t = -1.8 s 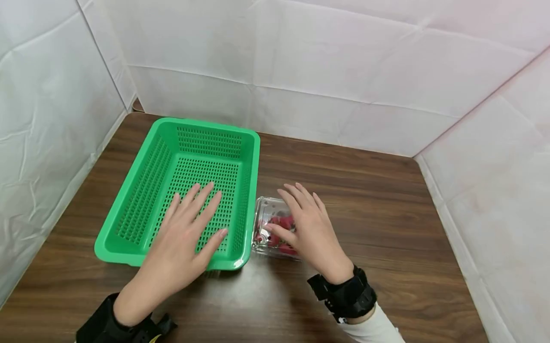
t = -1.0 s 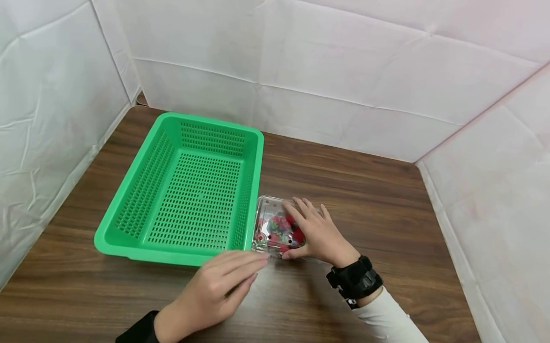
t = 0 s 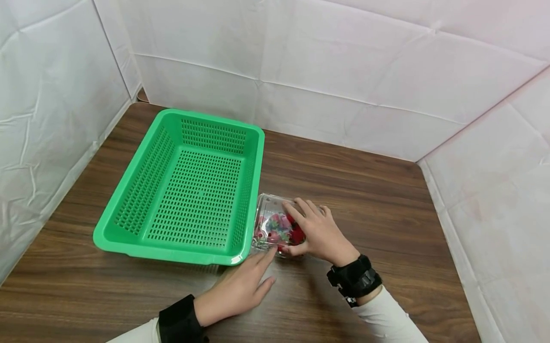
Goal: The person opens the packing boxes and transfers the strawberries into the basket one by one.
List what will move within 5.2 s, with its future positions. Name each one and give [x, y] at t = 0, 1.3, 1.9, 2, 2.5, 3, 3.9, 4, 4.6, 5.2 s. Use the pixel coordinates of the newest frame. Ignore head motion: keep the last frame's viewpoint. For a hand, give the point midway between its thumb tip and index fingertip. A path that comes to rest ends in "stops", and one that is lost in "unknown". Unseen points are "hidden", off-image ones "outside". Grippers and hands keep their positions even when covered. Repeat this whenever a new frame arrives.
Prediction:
clear plastic clamshell box: [286, 226] [289, 223] [289, 219] [290, 216] [292, 211] [291, 206] [290, 211] stops
right hand: [285, 224] [294, 214] [315, 188] [321, 181] [332, 176] [323, 187] [321, 193] [322, 193] [322, 194] [316, 200]

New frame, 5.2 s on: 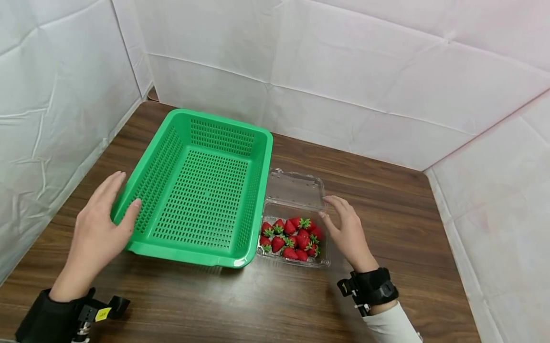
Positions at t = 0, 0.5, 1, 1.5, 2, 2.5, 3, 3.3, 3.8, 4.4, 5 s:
red strawberry: [302, 239] [302, 239] [302, 241] [302, 238] [292, 227] [286, 213] [272, 201] [262, 197] [244, 189] [223, 183] [213, 176]
right hand: [322, 205] [305, 230] [303, 240] [301, 237] [295, 226] [286, 212] [271, 202] [262, 197] [245, 189] [226, 185] [216, 178]

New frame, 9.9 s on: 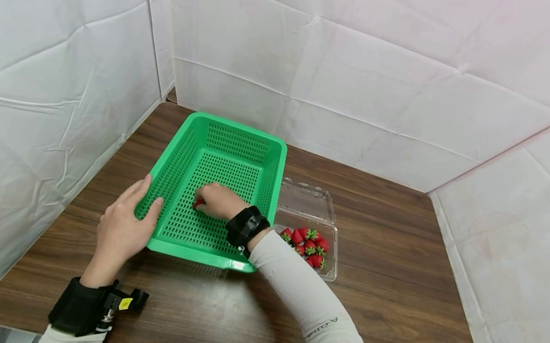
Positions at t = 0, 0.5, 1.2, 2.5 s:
right hand: [201, 206] [202, 205] [201, 199] [199, 184]

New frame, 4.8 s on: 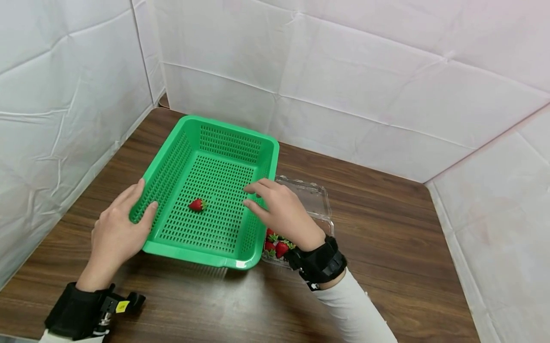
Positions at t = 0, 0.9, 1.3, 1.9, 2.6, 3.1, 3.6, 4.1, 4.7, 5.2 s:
right hand: [247, 196] [272, 213] [277, 217] [282, 223] [283, 226] [282, 230] stops

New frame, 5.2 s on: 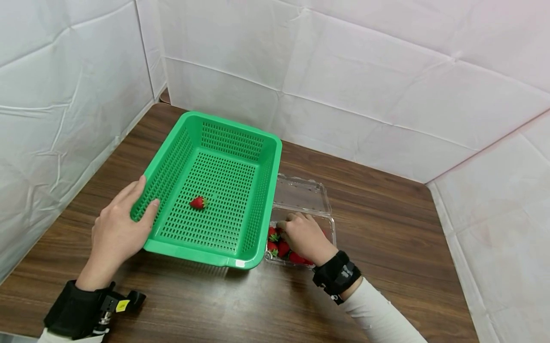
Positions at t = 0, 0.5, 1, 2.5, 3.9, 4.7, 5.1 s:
red strawberry: [282, 231] [282, 229] [284, 226] [282, 220] [280, 211] [271, 202] [262, 198]
right hand: [281, 231] [281, 228] [283, 226] [283, 219] [281, 209] [269, 202] [262, 197]

